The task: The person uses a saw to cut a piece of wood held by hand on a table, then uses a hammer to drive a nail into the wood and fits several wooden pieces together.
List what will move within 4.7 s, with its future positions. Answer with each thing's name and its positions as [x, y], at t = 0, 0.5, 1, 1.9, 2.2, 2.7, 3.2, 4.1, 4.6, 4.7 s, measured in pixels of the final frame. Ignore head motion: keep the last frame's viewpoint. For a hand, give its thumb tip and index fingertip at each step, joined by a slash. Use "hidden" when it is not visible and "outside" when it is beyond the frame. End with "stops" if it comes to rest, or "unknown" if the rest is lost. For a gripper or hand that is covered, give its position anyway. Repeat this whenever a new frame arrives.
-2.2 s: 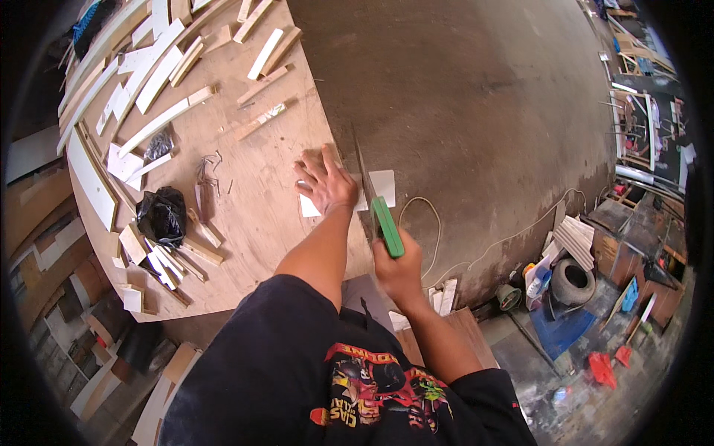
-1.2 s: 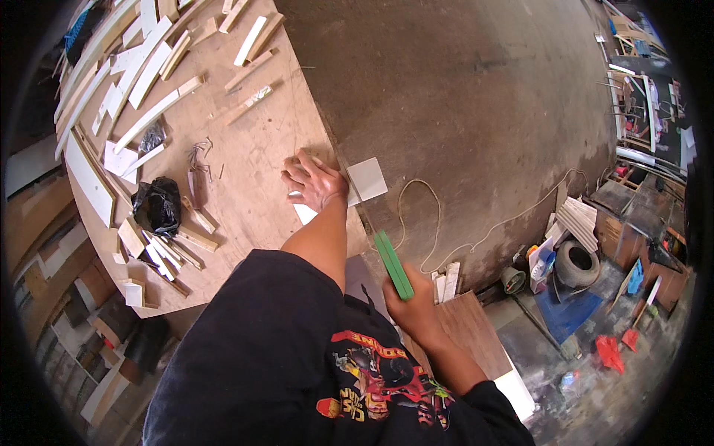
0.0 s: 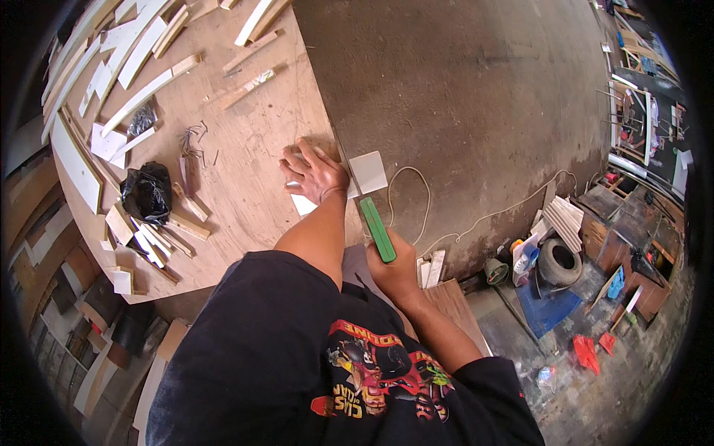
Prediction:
green-handled hand saw: [359, 190] [367, 211] [357, 186] [365, 206] [369, 212] [362, 194] [370, 218] [364, 192] [363, 186] [362, 183]
right hand: [375, 253]/[379, 247] [379, 260]/[383, 254] [373, 245]/[375, 239] [381, 258]/[382, 252] [380, 264]/[383, 258] [376, 255]/[381, 253] [380, 263]/[385, 260] [375, 238]/[380, 239] stops

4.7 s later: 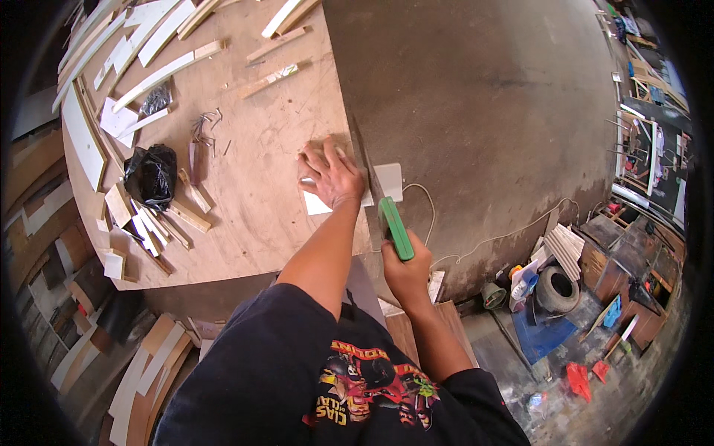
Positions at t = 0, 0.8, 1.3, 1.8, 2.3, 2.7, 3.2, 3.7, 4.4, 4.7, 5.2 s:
green-handled hand saw: [378, 188] [374, 199] [379, 213] [381, 225] [381, 213] [380, 215] [376, 217] [379, 222] [379, 221] [378, 218] [372, 192]
short white-faced wooden board: [353, 188] [346, 171] [351, 171] [349, 169] [348, 166] [349, 167] [349, 169] stops
right hand: [388, 242]/[391, 244] [378, 248]/[384, 255] [385, 263]/[390, 271] [385, 276]/[388, 279] [384, 267]/[390, 274] [384, 268]/[387, 274] [380, 273]/[385, 280] [384, 273]/[388, 276] [384, 271]/[386, 275] [383, 267]/[386, 272] [379, 253]/[384, 258]

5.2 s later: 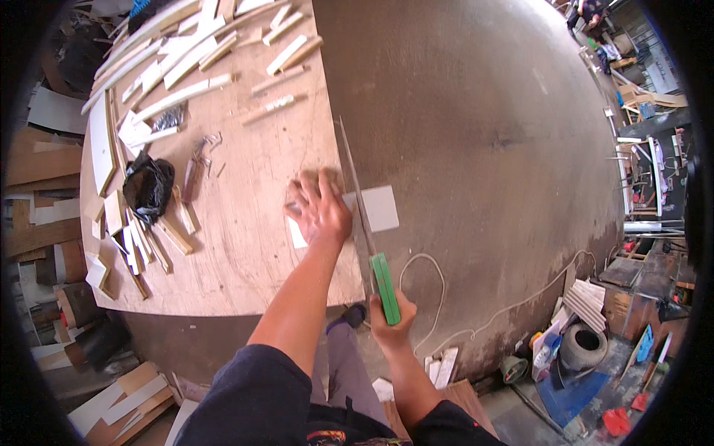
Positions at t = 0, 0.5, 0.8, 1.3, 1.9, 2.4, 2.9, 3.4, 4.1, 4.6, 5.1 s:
green-handled hand saw: [367, 229] [373, 260] [370, 252] [369, 231] [367, 232] [373, 261] [370, 232] [374, 259] [372, 253] [369, 227] [369, 247]
right hand: [375, 300]/[380, 306] [378, 317]/[383, 321] [376, 315]/[380, 318] [376, 302]/[380, 306] [377, 307]/[382, 311] [380, 320]/[384, 322] [378, 304]/[386, 312] [381, 315]/[386, 322] [377, 314]/[383, 318] [376, 297]/[382, 304] [375, 306]/[380, 310]

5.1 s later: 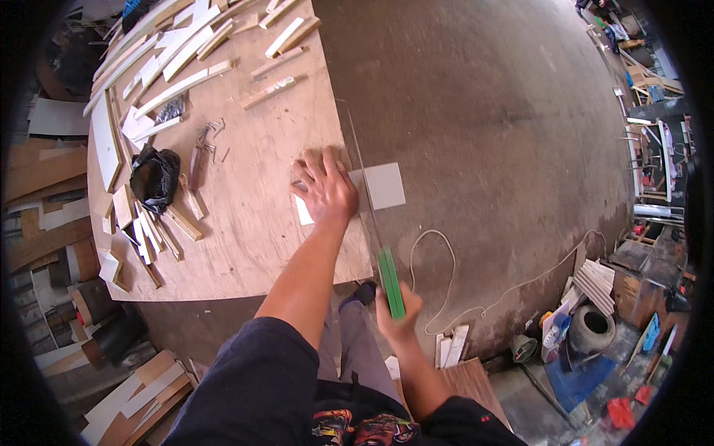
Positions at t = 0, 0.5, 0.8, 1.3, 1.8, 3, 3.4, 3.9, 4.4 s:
green-handled hand saw: [374, 223] [371, 207] [372, 214] [376, 222] [374, 221] [375, 217] [371, 197] [371, 205] [376, 220]

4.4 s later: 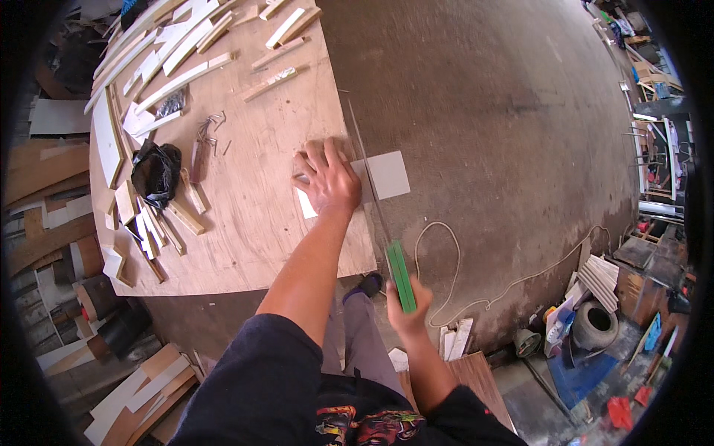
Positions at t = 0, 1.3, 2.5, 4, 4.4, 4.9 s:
green-handled hand saw: [382, 214] [383, 217] [384, 206] [387, 224] [378, 223] [383, 234]
short white-faced wooden board: [353, 183] [355, 179] [359, 180] [358, 180] [350, 169] [344, 160]
left hand: [342, 161]/[328, 142] [342, 157]/[334, 136] [347, 156]/[338, 135] [345, 156]/[335, 136] [338, 149]/[326, 132] [330, 140]/[319, 126]
right hand: [390, 282]/[395, 284] [388, 290]/[394, 297] [388, 284]/[395, 290] [387, 285]/[391, 285] [388, 289]/[394, 294] [391, 297]/[398, 303]

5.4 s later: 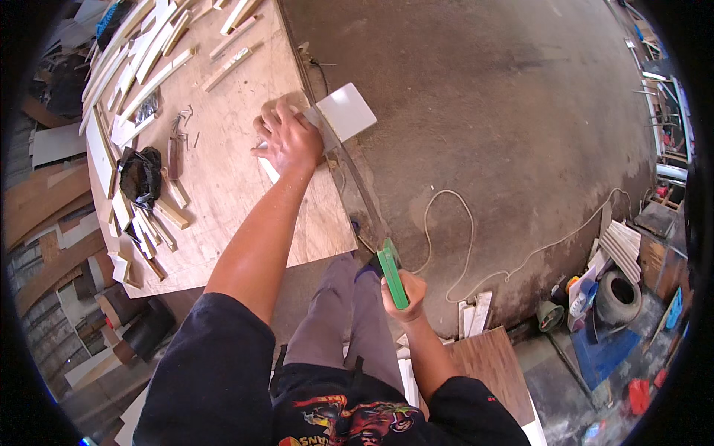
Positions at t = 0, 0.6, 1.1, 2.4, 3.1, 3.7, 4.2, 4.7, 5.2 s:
green-handled hand saw: [369, 206] [373, 214] [383, 225] [387, 204] [366, 195] [377, 191] [370, 194] [370, 193] [366, 199]
short white-faced wooden board: [315, 129] [317, 126] [318, 130] [328, 144] stops
left hand: [297, 114]/[283, 99] [324, 141]/[310, 113] [314, 158]/[309, 125] [311, 127]/[293, 108] [311, 118]/[292, 100] [313, 114]/[293, 96] stops
right hand: [385, 283]/[391, 288] [393, 287]/[399, 290] [415, 305]/[421, 308] [403, 286]/[410, 292] [385, 273]/[395, 280] [394, 272]/[399, 278] [382, 273]/[389, 278] [384, 273]/[391, 280] [385, 280]/[393, 289]

